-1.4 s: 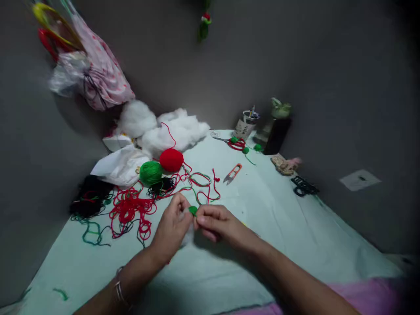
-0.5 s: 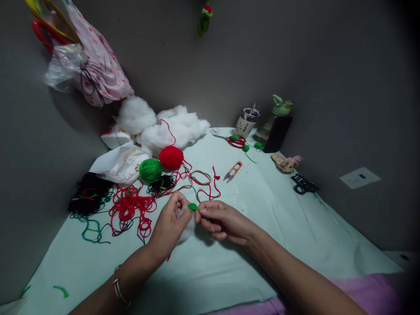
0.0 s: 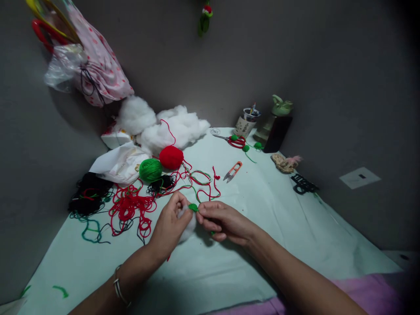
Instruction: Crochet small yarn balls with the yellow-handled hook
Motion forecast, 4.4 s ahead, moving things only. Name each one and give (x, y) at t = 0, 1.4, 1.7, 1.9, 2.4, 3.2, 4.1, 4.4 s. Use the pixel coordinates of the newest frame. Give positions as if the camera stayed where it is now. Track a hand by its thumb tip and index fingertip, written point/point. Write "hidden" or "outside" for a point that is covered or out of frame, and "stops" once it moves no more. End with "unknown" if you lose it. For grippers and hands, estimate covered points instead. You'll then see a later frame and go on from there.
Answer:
tuft of white stuffing: (187, 227) (193, 226) (197, 231) (191, 231) (192, 232) (185, 219) (187, 228) (189, 223)
short red yarn scrap: (169, 257) (188, 264) (199, 263) (181, 260) (187, 267) (173, 260) stops
left hand: (193, 208)/(187, 209) (191, 196)/(191, 208) (202, 210)/(192, 209) (201, 214)/(189, 209) (199, 208)/(193, 211) (198, 209)/(189, 210) (197, 208)/(189, 212) (196, 213)/(190, 214)
right hand: (197, 211)/(200, 221) (200, 212)/(211, 221) (202, 214)/(211, 220) (198, 213)/(207, 222) (198, 213)/(208, 221) (205, 215)/(218, 221) (199, 214)/(209, 223) (197, 219)/(210, 227)

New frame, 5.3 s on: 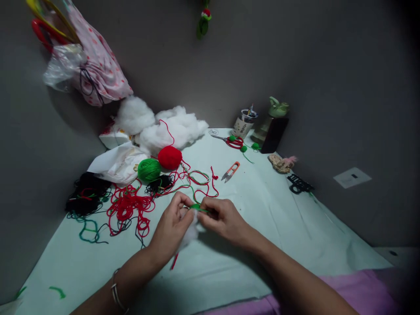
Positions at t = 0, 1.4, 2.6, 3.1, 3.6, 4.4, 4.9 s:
short red yarn scrap: (175, 261) (173, 262) (180, 267) (193, 263) (192, 266) (194, 260) (185, 265)
left hand: (196, 208)/(191, 207) (199, 208)/(189, 209) (192, 201)/(191, 208) (199, 207)/(190, 207) (200, 212)/(187, 208) (201, 211)/(191, 202) (194, 210)/(190, 204)

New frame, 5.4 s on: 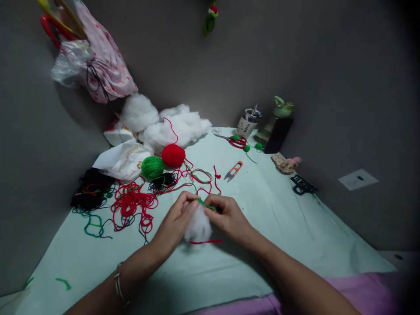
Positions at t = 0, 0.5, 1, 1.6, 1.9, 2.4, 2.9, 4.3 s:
small green crocheted ball: (200, 201) (200, 197) (193, 206) (180, 192) (179, 191) (199, 205) (198, 204) (195, 204)
tuft of white stuffing: (198, 225) (199, 221) (188, 225) (184, 211) (180, 212) (194, 223) (193, 225) (198, 221)
short red yarn scrap: (205, 242) (203, 242) (185, 251) (227, 254) (260, 256) (219, 158) stops
left hand: (200, 201)/(199, 202) (203, 204)/(204, 196) (199, 207)/(198, 205) (187, 194)/(181, 188) (186, 192)/(183, 188) (203, 209)/(201, 199) (200, 208)/(200, 200) (200, 215)/(196, 209)
right hand: (203, 209)/(209, 216) (204, 203)/(212, 213) (197, 223)/(198, 230) (188, 240)/(180, 239) (261, 222)/(248, 229) (202, 213)/(194, 195) (225, 194)/(231, 202) (204, 220)/(209, 230)

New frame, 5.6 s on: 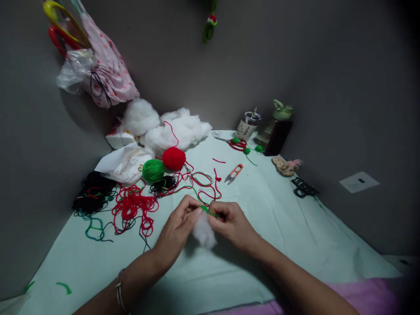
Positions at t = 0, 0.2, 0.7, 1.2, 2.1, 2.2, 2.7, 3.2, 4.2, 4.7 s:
small green crocheted ball: (204, 209) (203, 209) (198, 210) (197, 209) (198, 212) (198, 215) (203, 203) (193, 209) (195, 209) (196, 207)
tuft of white stuffing: (203, 230) (207, 230) (199, 231) (204, 226) (201, 233) (199, 237) (210, 217) (199, 227) (196, 229) (203, 223)
left hand: (203, 210)/(202, 212) (207, 211)/(203, 211) (203, 213)/(197, 214) (204, 211)/(198, 210) (205, 214)/(197, 213) (203, 216)/(198, 214) (204, 212)/(204, 201) (198, 213)/(197, 209) (199, 213)/(196, 211) (206, 210)/(196, 206)
right hand: (207, 217)/(220, 224) (208, 213)/(222, 222) (205, 226)/(217, 232) (206, 216)/(214, 227) (206, 226)/(217, 236) (206, 234)/(217, 241) (204, 214)/(212, 227) (200, 230)/(205, 243) (199, 228)/(212, 239) (206, 216)/(217, 228)

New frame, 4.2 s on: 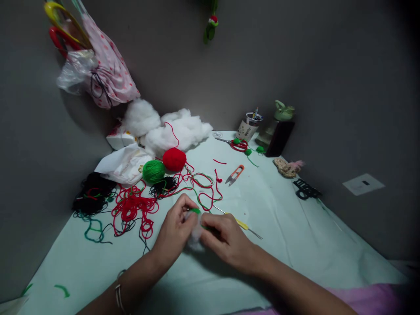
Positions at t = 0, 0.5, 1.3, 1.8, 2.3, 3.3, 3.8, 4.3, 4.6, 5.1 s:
small green crocheted ball: (195, 211) (196, 210) (197, 209) (196, 207) (194, 208) (196, 211) (196, 206) (196, 207) (201, 202) (196, 204)
tuft of white stuffing: (196, 232) (203, 226) (200, 229) (199, 226) (196, 228) (193, 233) (197, 226) (197, 231) (205, 220) (196, 225)
left hand: (199, 215)/(196, 213) (206, 212)/(196, 208) (206, 212)/(198, 208) (196, 205)/(198, 205) (199, 210)/(196, 208) (199, 210)/(197, 207) (200, 206)/(197, 201) (205, 213)/(194, 204) (202, 206)/(200, 199) (201, 207)/(195, 200)
right hand: (199, 230)/(212, 242) (206, 218)/(218, 231) (204, 221)/(216, 230) (202, 215)/(216, 228) (199, 222)/(209, 235) (197, 226)/(206, 241) (218, 215)/(228, 222) (203, 210)/(209, 224) (206, 204)/(210, 219) (201, 216)/(207, 225)

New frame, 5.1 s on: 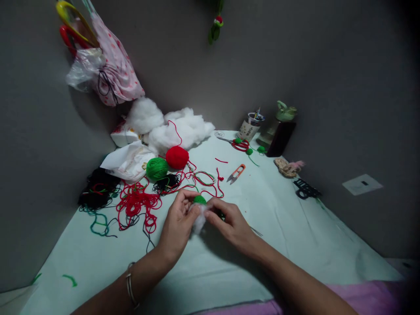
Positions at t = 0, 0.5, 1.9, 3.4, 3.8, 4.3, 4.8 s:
small green crocheted ball: (199, 200) (205, 196) (175, 187) (197, 201) (199, 205) (202, 209) (208, 229)
tuft of white stuffing: (199, 220) (208, 215) (177, 206) (196, 215) (199, 225) (196, 223) hidden
yellow-handled crochet hook: hidden hidden (235, 215) (237, 226) (215, 230) (237, 240) (245, 254)
left hand: (205, 203)/(199, 197) (205, 201)/(206, 192) (179, 189)/(180, 185) (200, 205)/(202, 202) (201, 205)/(203, 211) (197, 209)/(210, 204) (203, 226)/(221, 221)
right hand: (204, 212)/(210, 220) (209, 202)/(213, 217) (237, 216)/(234, 218) (211, 208)/(207, 212) (204, 231)/(206, 232) (218, 226)/(203, 235) (229, 242)/(205, 265)

